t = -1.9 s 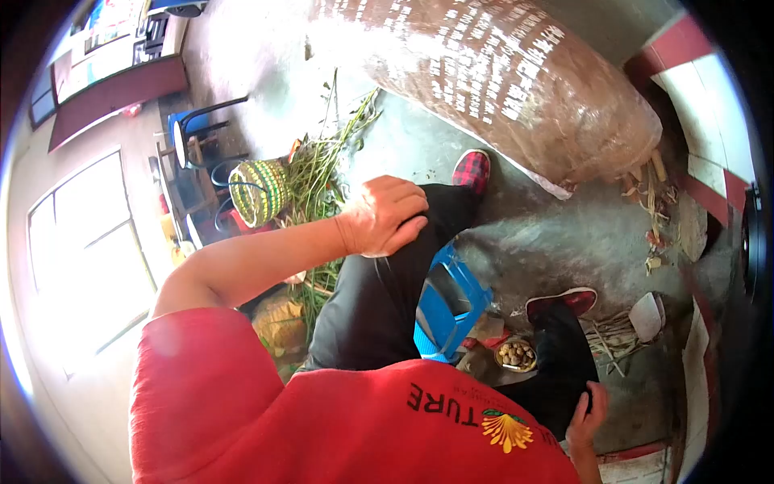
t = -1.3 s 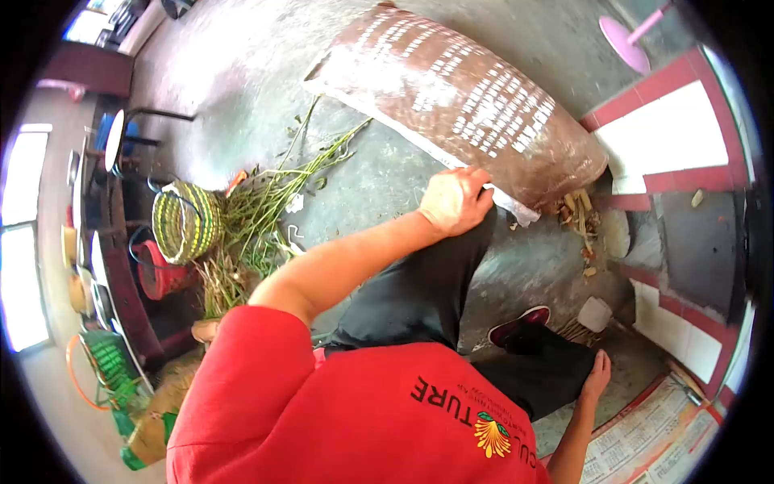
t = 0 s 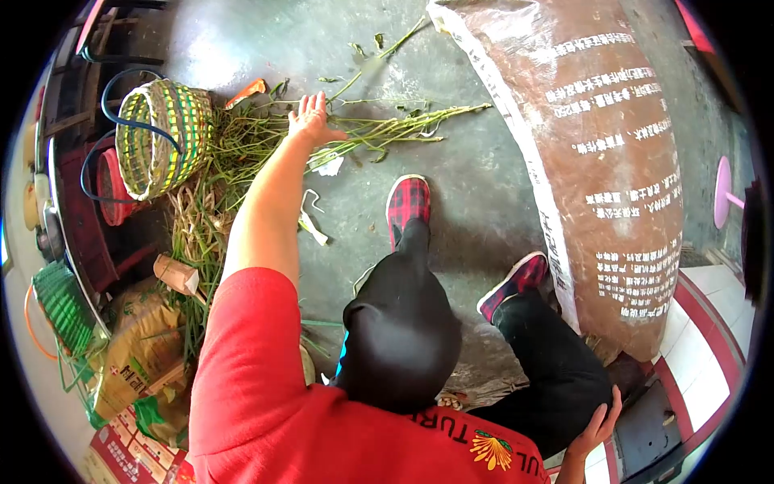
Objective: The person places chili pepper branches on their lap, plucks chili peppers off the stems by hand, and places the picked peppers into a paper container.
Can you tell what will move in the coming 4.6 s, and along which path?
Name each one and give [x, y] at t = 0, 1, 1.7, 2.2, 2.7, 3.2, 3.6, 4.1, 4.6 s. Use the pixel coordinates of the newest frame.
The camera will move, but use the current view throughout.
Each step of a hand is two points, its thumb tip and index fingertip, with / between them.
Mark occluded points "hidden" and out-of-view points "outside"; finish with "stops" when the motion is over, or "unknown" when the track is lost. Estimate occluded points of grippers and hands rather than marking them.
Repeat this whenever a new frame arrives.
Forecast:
bundle of chili pepper branches: [317, 133] [277, 154] [479, 463] [528, 442] [406, 358] [385, 359] [421, 380] [431, 388] [431, 388]
left hand: [344, 140]/[319, 92] [279, 181]/[267, 158] outside outside [502, 481]/[522, 475] outside [305, 447]/[294, 440] [300, 419]/[292, 395] [307, 451]/[297, 437]
right hand: [607, 405]/[616, 388] [595, 413]/[608, 398] [469, 472]/[545, 449] [470, 483]/[527, 462] [430, 480]/[458, 465] outside outside/[484, 483] outside outside

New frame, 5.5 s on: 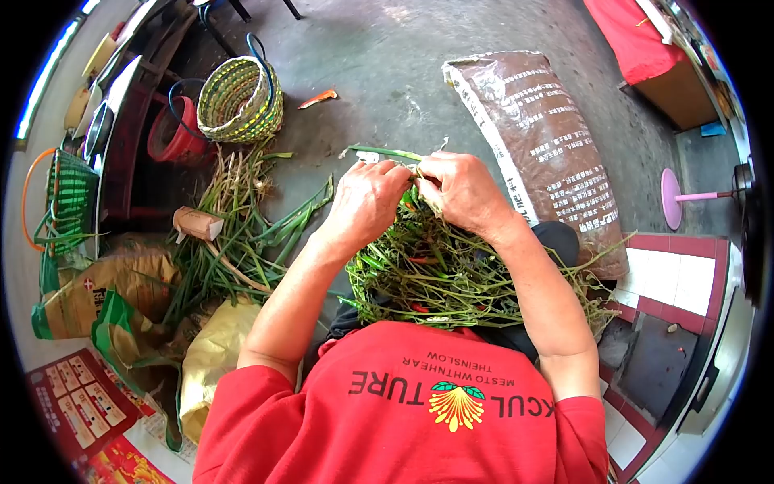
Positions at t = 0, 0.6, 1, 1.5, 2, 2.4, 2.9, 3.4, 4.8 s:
handful of green chili peppers: hidden hidden hidden hidden [562, 236] [517, 227] [511, 230] [521, 246] [528, 229]
left hand: [401, 185]/[401, 180] [391, 193]/[405, 197] [411, 224]/[418, 232] [441, 223]/[447, 214] [514, 227]/[500, 216] [500, 227]/[501, 209] [488, 236]/[490, 224] [490, 222]/[489, 220] [515, 232]/[526, 199]
right hand: [423, 177]/[426, 178] [459, 136]/[460, 134] [409, 218]/[400, 213] [558, 222]/[545, 221] [552, 228]/[549, 228] [510, 224]/[507, 217] [509, 222]/[504, 220] [521, 238]/[522, 230] [539, 214]/[528, 222]

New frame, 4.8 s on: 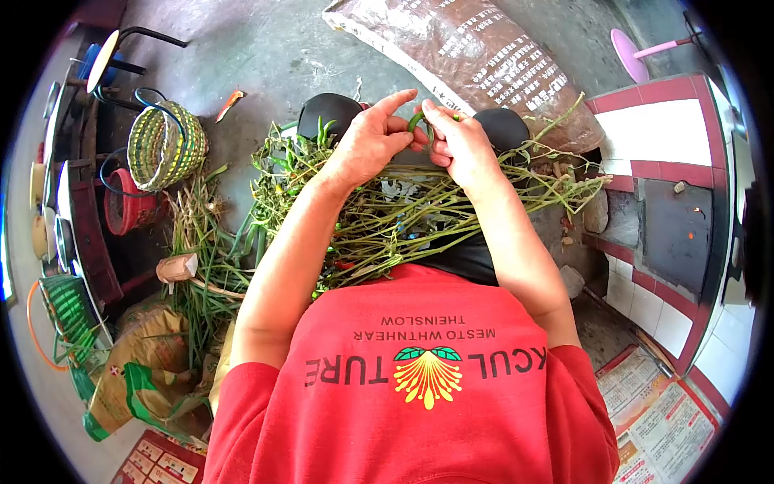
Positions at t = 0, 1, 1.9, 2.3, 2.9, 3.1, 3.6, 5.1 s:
handful of green chili peppers: [426, 125] [431, 120] [380, 124] [391, 118] [390, 133] [415, 122] [404, 122] [400, 127]
left hand: [410, 135]/[412, 95] [331, 148]/[313, 149] [360, 141]/[353, 136] [372, 134]/[367, 132] [371, 124]/[370, 126] [373, 136]/[370, 120] [369, 141]/[360, 112] [359, 130]/[359, 125]
right hand: [429, 103]/[424, 118] [418, 99]/[418, 112] [373, 119]/[369, 119] [391, 113]/[384, 114] [379, 127]/[376, 127] [417, 98]/[408, 100] [383, 115]/[382, 116] [402, 113]/[392, 117]

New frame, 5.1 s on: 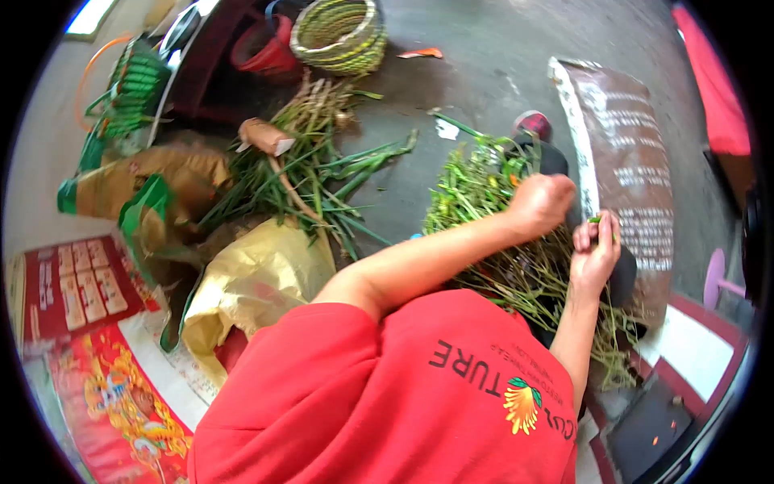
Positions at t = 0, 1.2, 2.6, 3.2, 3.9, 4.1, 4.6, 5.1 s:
bundle of chili pepper branches: [514, 248] [514, 248] [514, 248] [530, 218] [539, 222] [552, 224] stops
handful of green chili peppers: [599, 223] [549, 174] [584, 203] [598, 210] [618, 222] [537, 215] [522, 199] [528, 208]
left hand: [571, 196]/[570, 191] [271, 136]/[273, 142] [500, 186]/[512, 170] [507, 126]/[498, 105] [415, 175]/[416, 165] [432, 209]/[428, 213] [463, 205]/[463, 201] [493, 213]/[492, 215]
right hand: [607, 216]/[599, 212] [554, 154]/[545, 155] [562, 188]/[564, 187] [592, 184]/[592, 182] [593, 203]/[597, 193] [521, 214]/[525, 203] [495, 195]/[494, 183] [509, 198]/[510, 204]

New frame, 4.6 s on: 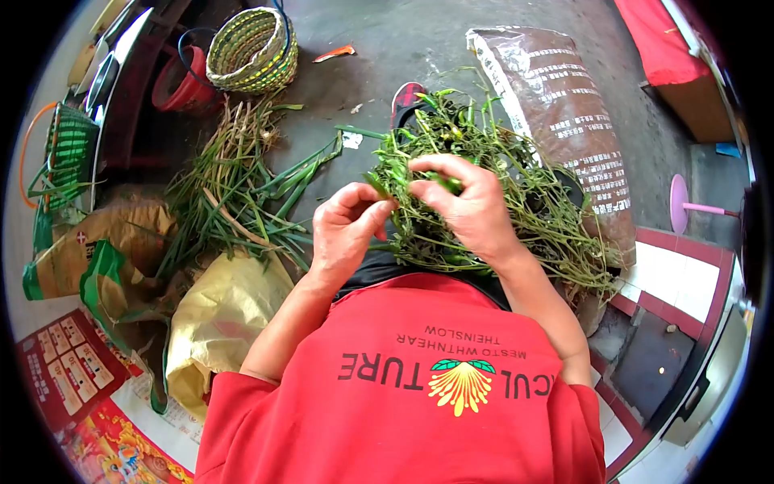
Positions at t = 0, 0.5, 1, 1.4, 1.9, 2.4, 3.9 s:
handful of green chili peppers: [447, 183] [458, 189] [511, 197] [454, 212] [427, 233] [478, 201] [550, 245]
left hand: [388, 203]/[388, 199] [423, 203]/[423, 204] [366, 212]/[360, 196] [381, 239]/[385, 229] [384, 241]/[385, 235] [448, 216]/[447, 204] [442, 271]/[434, 263]
right hand: [416, 186]/[414, 173] [435, 184]/[438, 189] [530, 159]/[511, 178] [430, 223]/[432, 216] [413, 249]/[411, 235] [465, 200]/[460, 197] [535, 240]/[539, 241]

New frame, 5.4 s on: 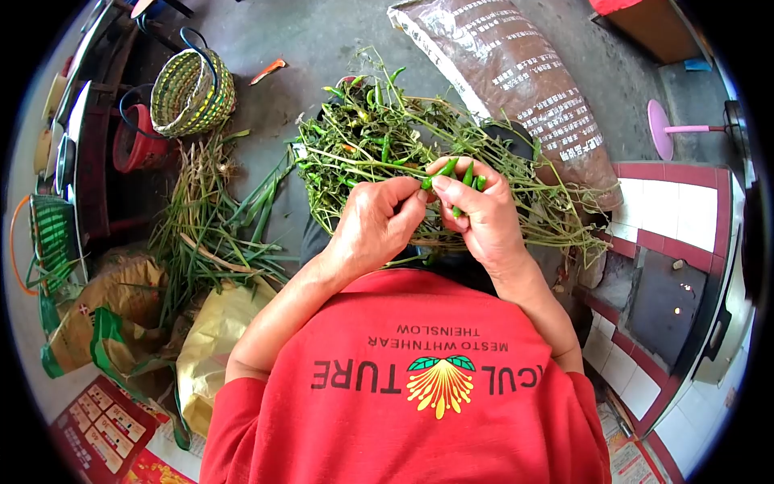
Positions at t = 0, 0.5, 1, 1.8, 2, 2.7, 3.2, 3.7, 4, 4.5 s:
handful of green chili peppers: [462, 181] [457, 179] [499, 217] [497, 206] [491, 201] [490, 210] [538, 216] [541, 231] [530, 240] [521, 218]
left hand: [418, 198]/[406, 211] [416, 201]/[414, 212] [383, 183]/[382, 192] [388, 159]/[381, 125] [454, 212]/[461, 173] [449, 211]/[447, 208] [343, 250]/[358, 237] [395, 281]/[406, 266] [459, 239]/[467, 223] [472, 229]/[469, 220]
right hand: [441, 182]/[435, 174] [437, 176]/[432, 174] [497, 186]/[495, 197] [478, 202]/[470, 201] [480, 191]/[468, 187] [463, 205]/[461, 198] [549, 194]/[536, 196] [524, 221]/[528, 227] [509, 226]/[515, 235] [496, 210]/[497, 212]

